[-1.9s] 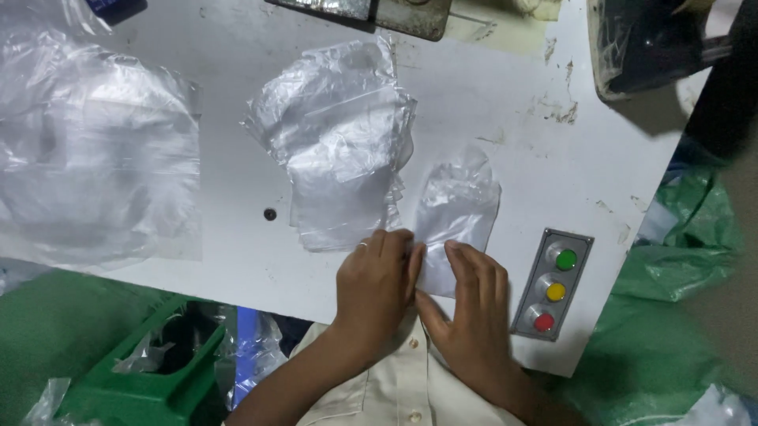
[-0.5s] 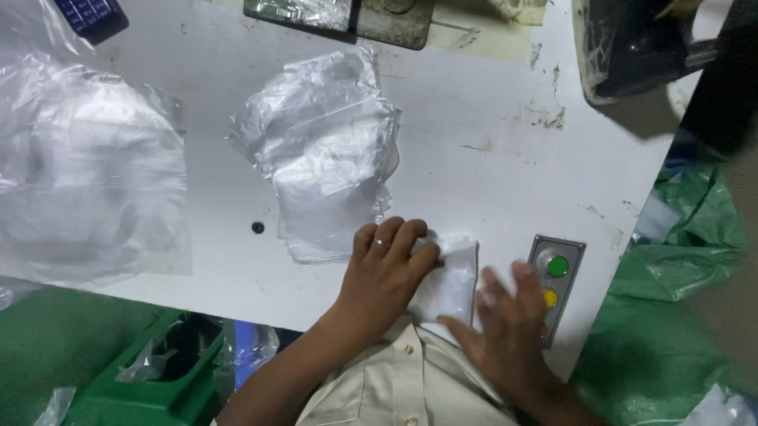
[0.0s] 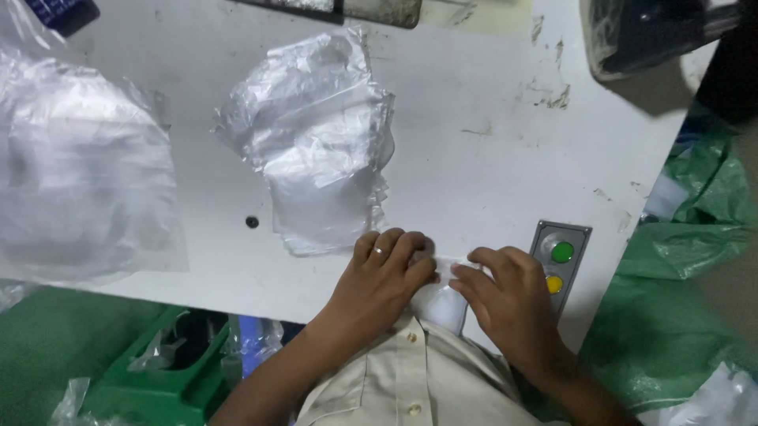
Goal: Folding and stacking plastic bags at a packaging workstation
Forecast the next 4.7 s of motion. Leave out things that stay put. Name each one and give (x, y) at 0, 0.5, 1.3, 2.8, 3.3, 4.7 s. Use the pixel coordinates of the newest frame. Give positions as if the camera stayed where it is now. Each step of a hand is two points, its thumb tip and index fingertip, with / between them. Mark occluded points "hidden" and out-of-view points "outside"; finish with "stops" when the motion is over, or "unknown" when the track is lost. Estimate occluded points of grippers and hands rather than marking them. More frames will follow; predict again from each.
small packet of clear plastic bags: (441, 296) (444, 302) (444, 232) (402, 216) (441, 205) hidden
stack of clear plastic bags: (317, 144) (317, 144) (317, 144) (317, 144) (329, 165) (414, 294)
left hand: (427, 275)/(425, 266) (410, 280)/(418, 269) (468, 283)/(461, 294) (366, 250)/(364, 236) (296, 147)/(238, 137) (299, 331)/(313, 301)
right hand: (454, 285)/(456, 270) (452, 283)/(458, 268) (726, 40)/(741, 77) (478, 232)/(488, 216) (436, 255)/(445, 251) (411, 327)/(415, 298)

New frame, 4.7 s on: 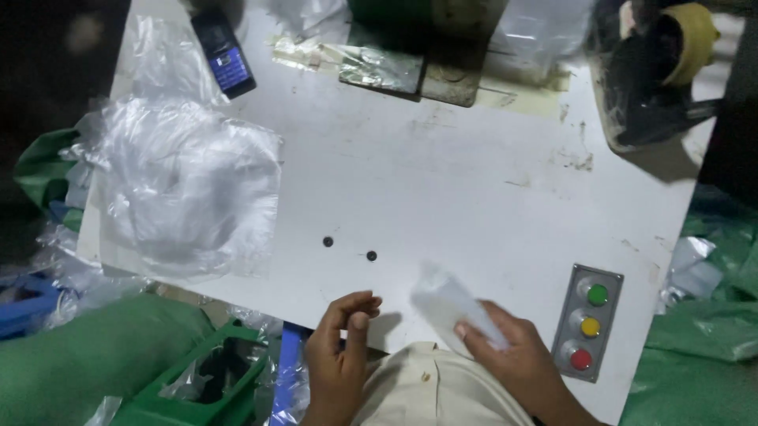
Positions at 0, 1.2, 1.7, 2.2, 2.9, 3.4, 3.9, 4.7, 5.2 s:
stack of clear plastic bags: (456, 310) (481, 292) (479, 296) (422, 317) (471, 285) (485, 285) (449, 296) (427, 287) (440, 287)
single clear plastic bag: hidden (232, 239) (246, 230) (365, 258) (437, 240) (379, 261) (406, 263) (424, 266) (439, 246)
left hand: (367, 313)/(374, 298) (243, 261)/(239, 261) (237, 256)/(240, 263) (391, 295)/(389, 297) (423, 289)/(425, 270) (323, 270)/(343, 265) (386, 274)/(387, 292) (443, 306)/(435, 301) (431, 272)/(428, 269)
right hand: (455, 334)/(456, 315) (458, 297)/(469, 279) (459, 307)/(475, 282) (421, 327)/(419, 294) (465, 298)/(467, 275) (473, 296)/(482, 271) (440, 312)/(443, 287) (444, 308)/(451, 282) (458, 307)/(446, 272)

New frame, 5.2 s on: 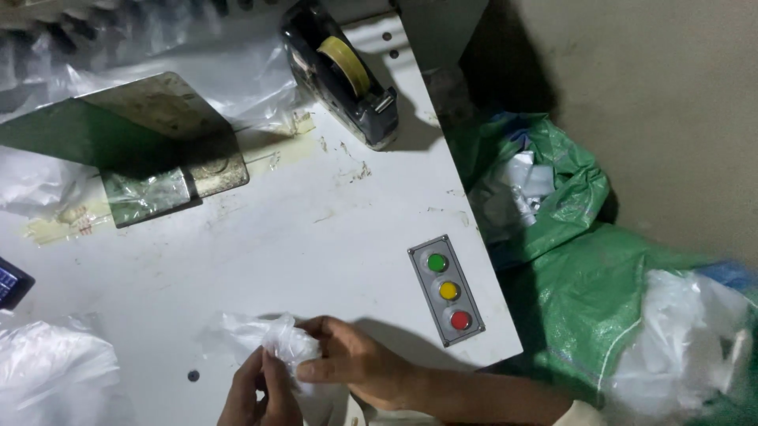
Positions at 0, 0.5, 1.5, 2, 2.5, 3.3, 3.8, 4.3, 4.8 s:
stack of clear plastic bags: (296, 355) (341, 336) (288, 310) (277, 321) (359, 295) (379, 288) stops
single clear plastic bag: (243, 335) (289, 326) (313, 216) (256, 230) (256, 230) (256, 230) (256, 230) hidden hidden
stack of clear plastic bags: (41, 180) (41, 180) (41, 180) (41, 180) (41, 180) (19, 159) (108, 261) (245, 283) (245, 277)
stack of clear plastic bags: (243, 83) (243, 83) (243, 83) (243, 83) (243, 83) (230, 67) (311, 132) (282, 278) (311, 392)
left hand: (274, 351)/(277, 346) (351, 359)/(345, 355) (303, 354)/(272, 334) (267, 325)/(245, 316) (212, 318)/(210, 305) (37, 163)/(24, 178) (55, 293)/(30, 251) (233, 308)/(141, 292) outside
right hand: (305, 369)/(297, 337) (379, 359)/(365, 340) (336, 255)/(347, 216) (327, 398)/(299, 366) (346, 283)/(334, 251) (226, 73)/(238, 67) (335, 138)/(347, 97) (326, 302)/(343, 291) (344, 352)/(340, 322)

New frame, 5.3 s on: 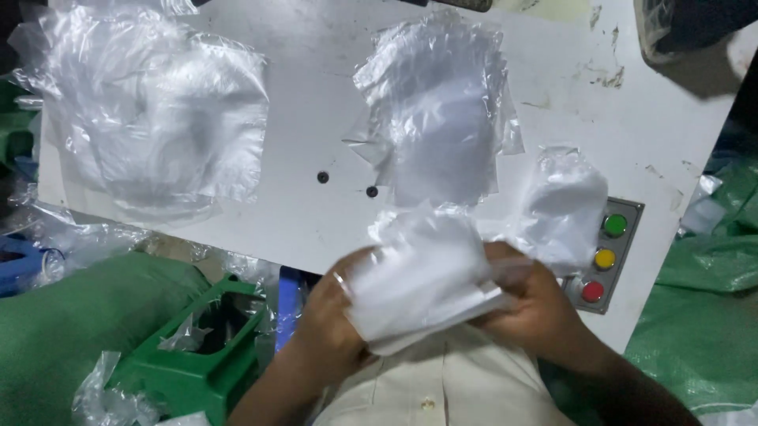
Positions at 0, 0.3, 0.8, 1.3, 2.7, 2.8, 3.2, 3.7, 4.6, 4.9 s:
stack of clear plastic bags: (420, 278) (426, 289) (440, 250) (481, 237) (384, 237) (394, 237) (405, 249) (428, 224) (380, 236) (386, 246)
single clear plastic bag: hidden hidden hidden hidden (348, 224) (346, 207) (385, 242) (430, 225) (382, 239) (389, 249)
left hand: (403, 318)/(398, 311) (400, 313)/(386, 346) (406, 294)/(379, 252) (243, 195)/(226, 196) (407, 237)/(401, 244) (408, 242)/(397, 242) (458, 283)/(448, 271) (421, 256)/(410, 217) (368, 246)/(366, 228) (384, 257)/(377, 236)
right hand: (458, 317)/(454, 255) (497, 311)/(505, 261) (449, 280)/(469, 251) (456, 270)/(469, 246) (425, 294)/(408, 244) (420, 265)/(419, 220) (445, 273)/(433, 267) (427, 249)/(436, 229) (392, 280)/(387, 233) (403, 271)/(404, 220)

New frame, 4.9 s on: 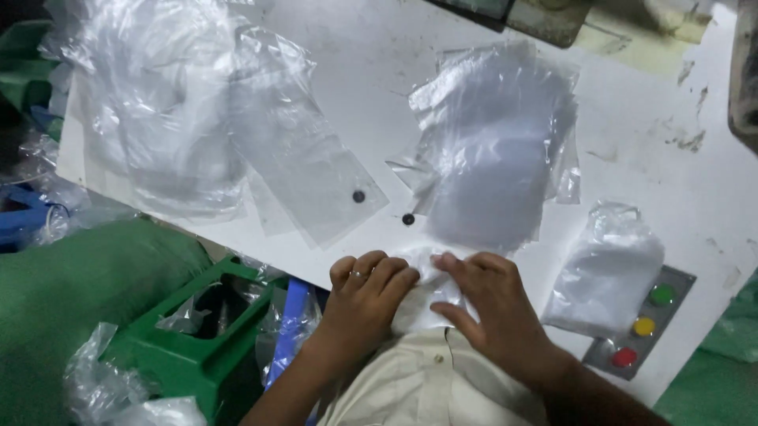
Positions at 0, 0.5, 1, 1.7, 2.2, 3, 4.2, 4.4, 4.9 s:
stack of clear plastic bags: (495, 144) (495, 144) (495, 144) (495, 144) (495, 144) (498, 155) (452, 351) (455, 363) (477, 296)
stack of clear plastic bags: (424, 290) (426, 306) (418, 319) (434, 278) (457, 285) (698, 173) stops
single clear plastic bag: (424, 290) (423, 306) (433, 322) (452, 288) (471, 293) hidden hidden hidden hidden
left hand: (418, 298)/(414, 275) (411, 295)/(407, 284) (412, 334)/(403, 331) (454, 343)/(448, 331) (480, 356)/(484, 337) (475, 191)/(424, 146) (437, 408)/(438, 341) (423, 399)/(420, 402) (436, 338)/(414, 284)
right hand: (433, 313)/(447, 264) (431, 292)/(433, 278) (573, 251)/(565, 233) outside (494, 322)/(500, 332) (607, 182)/(649, 145) (483, 397)/(493, 305) (488, 378)/(487, 334) (477, 335)/(502, 300)

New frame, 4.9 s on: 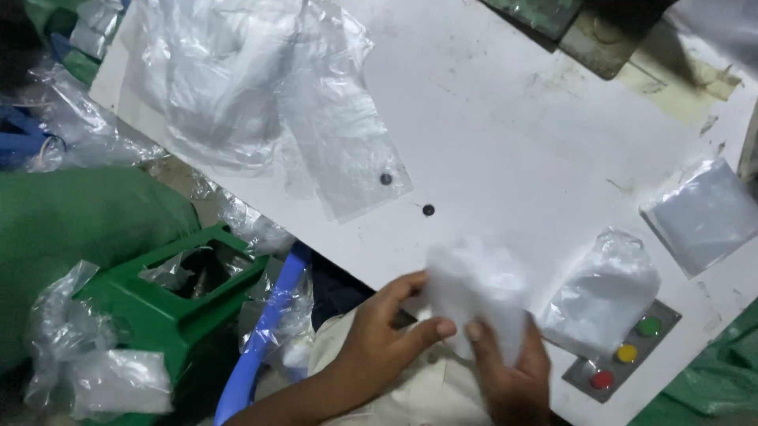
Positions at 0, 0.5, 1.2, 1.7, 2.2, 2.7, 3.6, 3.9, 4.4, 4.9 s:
stack of clear plastic bags: (480, 293) (480, 305) (512, 290) (501, 283) (480, 291) (488, 275) (485, 246) (490, 254) (475, 308) (470, 309)
single clear plastic bag: (346, 142) (346, 142) (373, 146) (458, 265) (442, 260) (481, 263) (487, 246) (490, 254) (475, 308) (470, 309)
left hand: (447, 320)/(428, 268) (452, 289)/(452, 234) (380, 205)/(376, 203) (446, 236)/(446, 253) (514, 302)/(516, 284) (537, 316)/(541, 298) (491, 298)/(505, 253) (487, 242)/(504, 211) (479, 281)/(478, 260) (476, 276)/(471, 259)
right hand: (477, 328)/(503, 302) (474, 303)/(481, 273) (500, 294)/(511, 274) (491, 287)/(497, 278) (493, 299)/(512, 249) (500, 326)/(491, 328) (513, 281)/(522, 266) (499, 264)/(521, 249) (476, 297)/(522, 245) (474, 292)/(489, 266)

